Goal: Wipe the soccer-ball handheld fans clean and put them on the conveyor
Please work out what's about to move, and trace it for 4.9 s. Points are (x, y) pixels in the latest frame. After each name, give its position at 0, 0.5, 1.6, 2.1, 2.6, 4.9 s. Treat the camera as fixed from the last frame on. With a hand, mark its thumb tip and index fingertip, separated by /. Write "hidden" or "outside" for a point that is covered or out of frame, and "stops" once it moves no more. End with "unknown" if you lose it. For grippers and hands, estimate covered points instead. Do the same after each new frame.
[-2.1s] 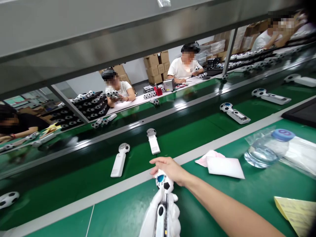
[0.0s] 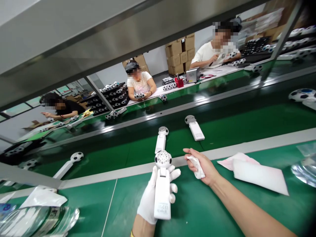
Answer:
soccer-ball handheld fan: (162, 185) (159, 181) hidden hidden (161, 182) (184, 177)
crumpled white wiping cloth: (197, 167) (193, 168) (158, 176) (164, 177) (186, 165) (176, 182)
right hand: (190, 150)/(186, 151) (188, 151)/(183, 153) (166, 175)/(163, 178) (172, 178)/(173, 185) (190, 160)/(186, 164) (182, 179)/(181, 183)

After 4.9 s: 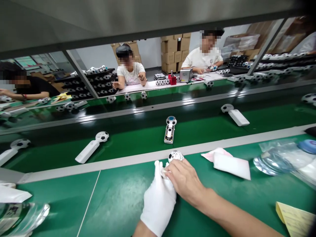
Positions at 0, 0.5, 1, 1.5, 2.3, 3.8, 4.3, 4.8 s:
soccer-ball handheld fan: (172, 168) (172, 175) (172, 173) (167, 175) (166, 169) (172, 179) (203, 187) (195, 186)
crumpled white wiping cloth: (165, 172) (183, 169) (171, 173) (174, 172) hidden (197, 189) (205, 155) (168, 162)
left hand: (171, 182)/(165, 167) (169, 187)/(160, 166) (170, 182)/(160, 165) (171, 181)/(160, 166) (168, 181)/(162, 171) (175, 190)/(162, 164) (181, 179)/(179, 172) unknown
right hand: (170, 170)/(169, 173) (187, 166)/(184, 167) (177, 175)/(177, 178) (182, 165)/(178, 168) (168, 172)/(166, 176) (199, 180)/(199, 187) (212, 151)/(207, 155) (171, 159)/(164, 159)

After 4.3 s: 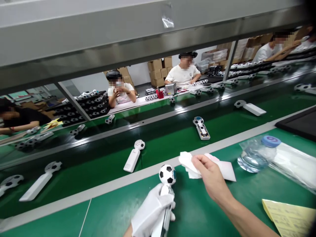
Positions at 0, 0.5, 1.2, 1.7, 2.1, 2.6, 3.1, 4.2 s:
soccer-ball handheld fan: (165, 197) (161, 197) (154, 196) (154, 196) (154, 195) (127, 211) (93, 231) (93, 231)
soccer-ball handheld fan: (134, 156) (134, 156) (134, 156) (134, 156) (134, 156) (134, 156) (134, 156) (164, 190)
crumpled white wiping cloth: (189, 165) (156, 178) (177, 168) (141, 179) (155, 170) (187, 185) (185, 185) (154, 171)
right hand: (194, 160)/(192, 164) (159, 173)/(152, 175) (174, 161)/(170, 159) (149, 179)/(139, 172) (153, 163)/(149, 164) (185, 175)/(181, 178) (181, 171)/(181, 179) (154, 166)/(148, 167)

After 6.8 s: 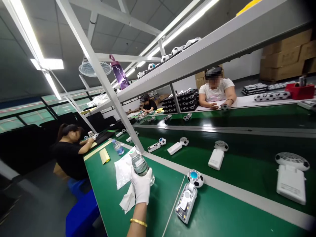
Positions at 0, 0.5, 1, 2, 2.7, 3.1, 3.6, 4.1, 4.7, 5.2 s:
soccer-ball handheld fan: (189, 196) (189, 196) (189, 196) (189, 196) (189, 196) (189, 196) (217, 200) (244, 228) stops
clear bottle with white cap: (141, 167) (156, 174) (177, 184) (182, 191) (155, 165) (148, 165) stops
white foam pad: hidden hidden (248, 227) (242, 221) (267, 234) outside outside outside outside outside

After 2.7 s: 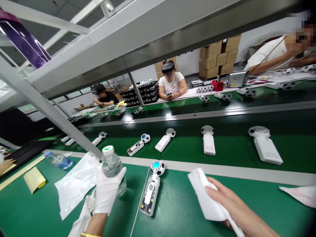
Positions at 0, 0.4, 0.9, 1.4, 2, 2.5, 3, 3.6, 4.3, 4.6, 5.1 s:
soccer-ball handheld fan: (152, 188) (152, 188) (175, 182) (194, 196) (193, 194) (193, 195) (192, 196) (193, 197) stops
crumpled white wiping cloth: (236, 229) (243, 229) hidden hidden hidden hidden hidden hidden hidden hidden hidden
clear bottle with white cap: (114, 171) (102, 175) stops
white foam pad: (206, 195) (218, 199) (234, 199) (220, 195) (219, 197) (223, 195) (214, 196) (221, 198) (218, 196) (215, 198) (219, 200)
left hand: (123, 166)/(108, 158) (115, 175)/(96, 169) (175, 194)/(171, 176) (188, 202)/(188, 188) (189, 201)/(189, 194) (189, 200)/(188, 197) (190, 199)/(189, 196) stops
right hand: (205, 184)/(200, 177) (214, 192)/(209, 180) (231, 200)/(219, 179) (233, 211)/(213, 187) (234, 214)/(212, 190) (237, 213)/(213, 189) (234, 212)/(208, 190) (235, 213)/(211, 190) (234, 212)/(210, 190) (235, 216)/(209, 190) (238, 215)/(209, 195)

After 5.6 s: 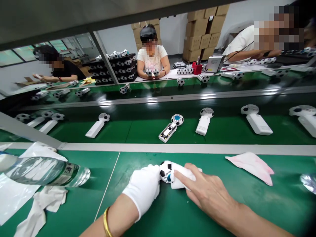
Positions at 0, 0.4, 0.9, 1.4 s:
white foam pad: (183, 176) (187, 176) (194, 175) (188, 179)
right hand: (196, 184)/(177, 174) (201, 185)/(180, 172) (204, 186)/(186, 173) (200, 188)/(179, 172)

